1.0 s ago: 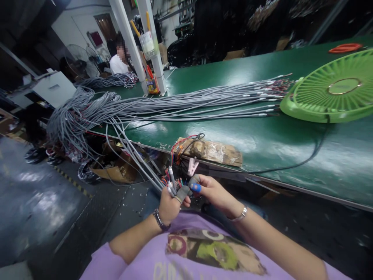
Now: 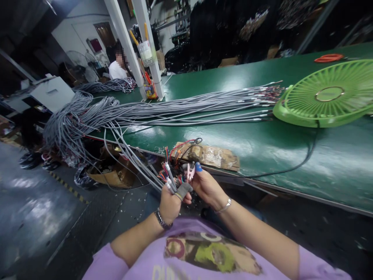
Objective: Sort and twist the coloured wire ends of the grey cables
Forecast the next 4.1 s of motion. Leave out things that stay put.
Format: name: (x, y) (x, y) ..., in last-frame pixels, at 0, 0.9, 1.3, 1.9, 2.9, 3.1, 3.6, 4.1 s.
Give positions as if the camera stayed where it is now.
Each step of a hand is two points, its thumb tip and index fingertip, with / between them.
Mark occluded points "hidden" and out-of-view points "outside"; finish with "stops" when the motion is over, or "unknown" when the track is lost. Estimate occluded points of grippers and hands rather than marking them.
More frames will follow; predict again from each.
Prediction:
bunch of grey cables with coloured wire ends: (169, 180) (168, 195) (191, 207) (176, 204) (130, 196) (160, 192) (169, 195) (174, 196)
left hand: (190, 182)/(188, 188) (187, 194)/(191, 194) (201, 211)/(201, 203) (190, 208)/(188, 209) (144, 195)/(150, 196) (177, 194)/(178, 186) (186, 196)/(182, 200) (193, 203)/(186, 204)
right hand: (195, 163)/(182, 172) (197, 188)/(195, 188) (190, 213)/(195, 211) (181, 198)/(179, 194) (183, 201)/(190, 203) (179, 201)/(185, 200) (181, 202)/(188, 202) (179, 194)/(185, 195)

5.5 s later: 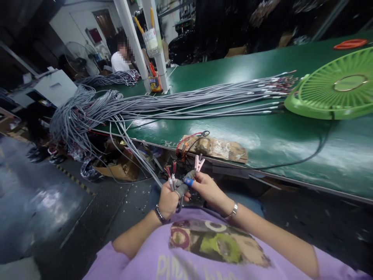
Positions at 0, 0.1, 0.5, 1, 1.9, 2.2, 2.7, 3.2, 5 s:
bunch of grey cables with coloured wire ends: (171, 183) (172, 182) (169, 183) (172, 183) (167, 183) (167, 182) (168, 175) (175, 170) (178, 176)
left hand: (191, 184)/(185, 189) (191, 184)/(184, 190) (187, 181)/(184, 190) (190, 184)/(186, 191) (187, 180)/(182, 186) (185, 179)/(181, 186) (190, 180)/(185, 186) (199, 178)/(191, 183) (202, 178)/(194, 186)
right hand: (184, 180)/(188, 183) (182, 182)/(186, 184) (183, 177)/(188, 182) (184, 176)/(187, 181) (185, 184)/(191, 188) (185, 186)/(190, 190) (203, 161)/(198, 173) (204, 157)/(195, 170) (198, 157)/(189, 161)

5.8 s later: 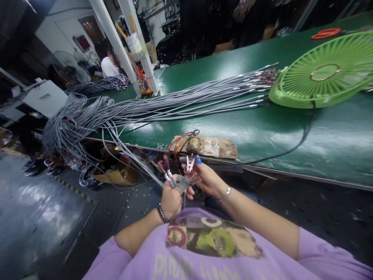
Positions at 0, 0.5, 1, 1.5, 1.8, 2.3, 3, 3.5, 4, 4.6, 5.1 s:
bunch of grey cables with coloured wire ends: (170, 178) (169, 179) (165, 179) (168, 177) (167, 181) (173, 190) (171, 186) (166, 186) (163, 185) stops
left hand: (190, 177)/(187, 185) (192, 179)/(186, 187) (187, 176)/(184, 184) (189, 175)/(186, 183) (188, 179)/(184, 188) (195, 188)/(189, 197) (190, 185)/(186, 191) (186, 185)/(184, 190) (182, 181)/(180, 187) (179, 178)/(178, 184) (181, 181)/(180, 187)
right hand: (192, 157)/(183, 164) (193, 155)/(185, 163) (192, 156)/(186, 162) (190, 157)/(187, 162) (195, 157)/(186, 167) (187, 181)/(191, 184) (188, 186)/(192, 187) (181, 182)/(186, 184) (180, 182)/(186, 183) (184, 186)/(188, 186) (181, 181)/(186, 183)

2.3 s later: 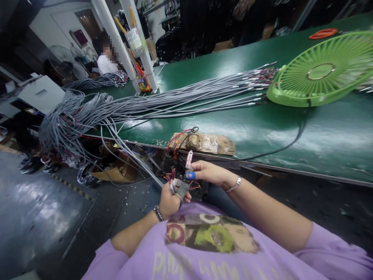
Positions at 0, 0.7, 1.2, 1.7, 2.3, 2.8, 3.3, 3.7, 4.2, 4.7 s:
bunch of grey cables with coloured wire ends: (172, 186) (170, 182) (165, 182) stops
left hand: (193, 184)/(187, 193) (188, 181)/(184, 187) (184, 181)/(182, 187) (181, 178)/(179, 183) (178, 174)/(176, 180) (179, 177)/(178, 183) stops

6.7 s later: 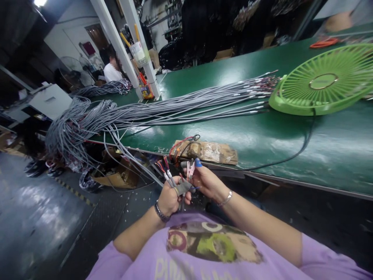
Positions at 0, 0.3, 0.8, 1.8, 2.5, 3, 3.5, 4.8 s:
bunch of grey cables with coloured wire ends: (169, 178) (170, 178) (168, 183) (170, 179) (169, 179) (169, 182) (169, 183) (181, 193)
left hand: (192, 182)/(187, 188) (193, 183)/(188, 189) (191, 187)/(186, 193) (193, 183)/(187, 188) (192, 180)/(188, 187) (192, 183)/(188, 190) (191, 180)/(188, 187) (200, 198)/(193, 202)
right hand: (192, 158)/(186, 168) (190, 157)/(186, 166) (191, 160)/(186, 169) (192, 158)/(187, 169) (193, 160)/(183, 167) (194, 158)/(185, 167) (193, 160)/(184, 166) (183, 191)/(187, 193)

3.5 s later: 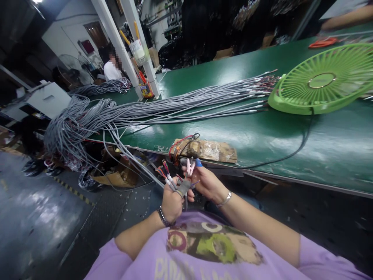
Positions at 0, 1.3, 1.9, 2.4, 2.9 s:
bunch of grey cables with coloured wire ends: (169, 181) (181, 192) (173, 187) (167, 186) (175, 189)
left hand: (190, 178)/(187, 186) (200, 197)/(193, 200) (191, 187)/(187, 195) (187, 189)/(186, 197) (193, 189)/(186, 194)
right hand: (192, 159)/(184, 165) (183, 190)/(186, 191) (187, 189)/(192, 190) (187, 187)/(192, 189) (185, 183)/(190, 186)

